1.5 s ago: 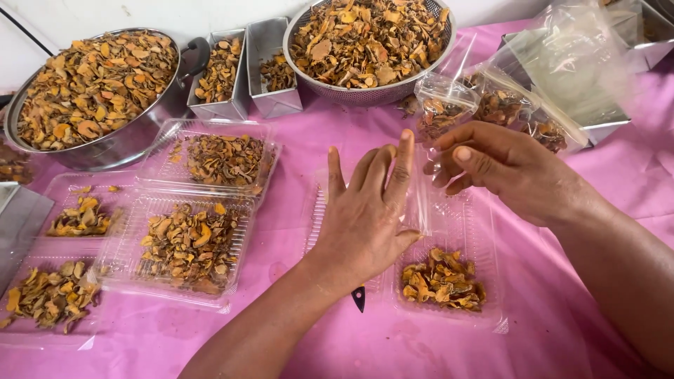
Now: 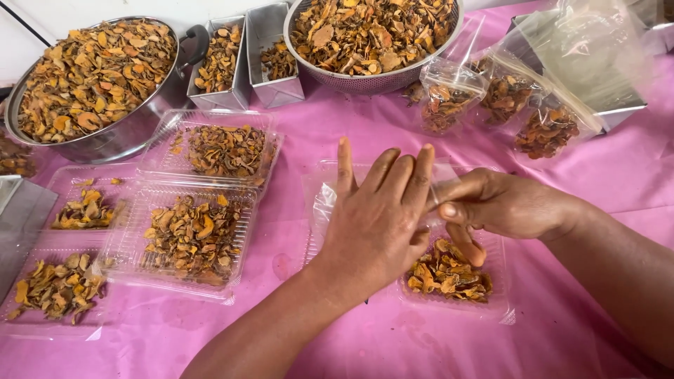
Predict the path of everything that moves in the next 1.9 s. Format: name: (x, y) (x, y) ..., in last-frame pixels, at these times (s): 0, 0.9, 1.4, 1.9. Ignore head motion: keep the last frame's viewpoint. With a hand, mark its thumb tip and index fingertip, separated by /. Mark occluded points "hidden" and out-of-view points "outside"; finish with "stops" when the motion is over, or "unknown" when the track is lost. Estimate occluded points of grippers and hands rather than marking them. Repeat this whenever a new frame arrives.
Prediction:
small clear zip bag: (430, 192) (405, 197) (396, 193) (408, 201)
handful of dried turmeric slices: hidden (433, 269) (451, 232) (441, 207)
left hand: (426, 238)/(426, 149) (401, 240)/(400, 158) (396, 239)/(390, 150) (416, 248)/(417, 171)
right hand: (444, 218)/(408, 223) (451, 263)/(414, 272) (461, 241)/(437, 232) (440, 212)/(434, 203)

